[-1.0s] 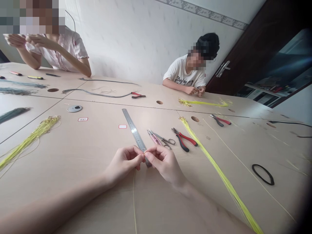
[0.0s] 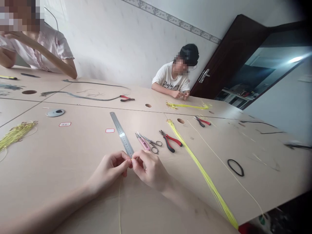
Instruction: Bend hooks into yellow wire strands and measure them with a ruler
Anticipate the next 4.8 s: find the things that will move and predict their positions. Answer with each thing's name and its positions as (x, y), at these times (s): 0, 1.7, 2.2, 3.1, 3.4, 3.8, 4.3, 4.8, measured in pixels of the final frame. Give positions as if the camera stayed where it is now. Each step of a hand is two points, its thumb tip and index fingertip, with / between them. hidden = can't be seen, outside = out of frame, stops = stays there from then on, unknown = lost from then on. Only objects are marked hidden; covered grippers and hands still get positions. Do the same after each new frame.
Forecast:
right hand: (134, 160)/(134, 166) (133, 160)/(134, 165) (135, 160)/(132, 161) (135, 160)/(136, 169) (135, 160)/(137, 171) (149, 145)/(150, 146) (166, 143)/(169, 141) (165, 142)/(168, 137)

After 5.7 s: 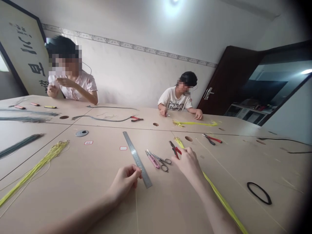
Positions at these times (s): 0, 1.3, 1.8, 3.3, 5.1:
red and black pliers: (175, 150) (152, 170) (151, 170) (147, 172) (153, 171)
right hand: (175, 155)/(175, 151) (152, 169)/(151, 170) (152, 169)/(150, 170) (145, 181)/(144, 173) (147, 176)/(145, 174)

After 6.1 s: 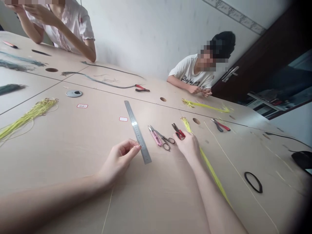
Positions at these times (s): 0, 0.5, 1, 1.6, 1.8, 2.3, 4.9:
yellow strand with metal hook: (140, 146) (141, 146) (145, 150) (146, 152) (146, 152) (144, 151) (142, 150)
left hand: (141, 144)/(138, 154) (142, 144)/(138, 154) (146, 149)/(145, 159) (147, 151)/(145, 160) (146, 150)/(143, 161) (149, 148)/(142, 160) outside
right hand: (176, 134)/(178, 136) (173, 133)/(174, 132) (149, 153)/(143, 148) (151, 152)/(147, 157) (151, 152)/(147, 157) (148, 150)/(144, 155) (147, 145)/(145, 148)

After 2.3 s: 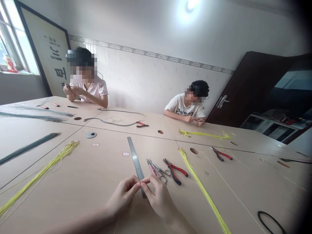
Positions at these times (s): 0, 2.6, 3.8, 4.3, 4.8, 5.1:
yellow strand with metal hook: (140, 183) (139, 182) (145, 134) stops
left hand: (143, 180)/(139, 192) outside (144, 135)/(141, 143) (144, 136)/(143, 142) (143, 134)/(142, 142) (145, 137)/(145, 142)
right hand: (144, 182)/(141, 187) (142, 178)/(142, 181) (147, 133)/(145, 137) (150, 134)/(147, 137) stops

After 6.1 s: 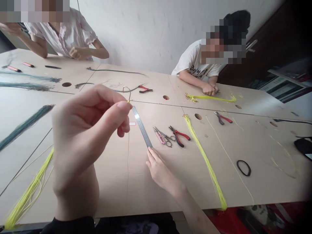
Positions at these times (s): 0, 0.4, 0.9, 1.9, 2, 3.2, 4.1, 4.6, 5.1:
yellow strand with metal hook: (129, 101) (142, 110) (148, 132) (159, 119) (159, 119) (159, 115) (181, 124) (180, 123) (182, 127)
steel ruler: (143, 130) (153, 167) (155, 170) (200, 182) (210, 179) (244, 129) (265, 123) (255, 118) (250, 125)
left hand: (125, 104)/(131, 115) (137, 112)/(143, 126) unknown
right hand: (148, 162)/(147, 152) (172, 191)/(166, 193) (166, 199)/(172, 228) (219, 226)/(201, 232) (224, 230)/(203, 231) (235, 134)/(233, 124) (236, 111)/(229, 126) (211, 113)/(216, 126) (213, 118)/(215, 130)

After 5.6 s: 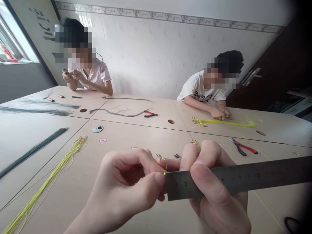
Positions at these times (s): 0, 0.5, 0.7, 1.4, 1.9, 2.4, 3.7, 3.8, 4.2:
left hand: (166, 170)/(160, 190) (166, 171)/(157, 194) (168, 169)/(158, 192) (166, 171)/(154, 191) (165, 173)/(153, 193) (165, 170)/(153, 192) stops
right hand: (195, 163)/(202, 178) (196, 166)/(205, 179) (195, 167)/(204, 180) (194, 165)/(201, 179) (197, 166)/(203, 182) (193, 166)/(202, 181) (195, 166)/(203, 182) (197, 167)/(204, 183) (193, 164)/(203, 181)

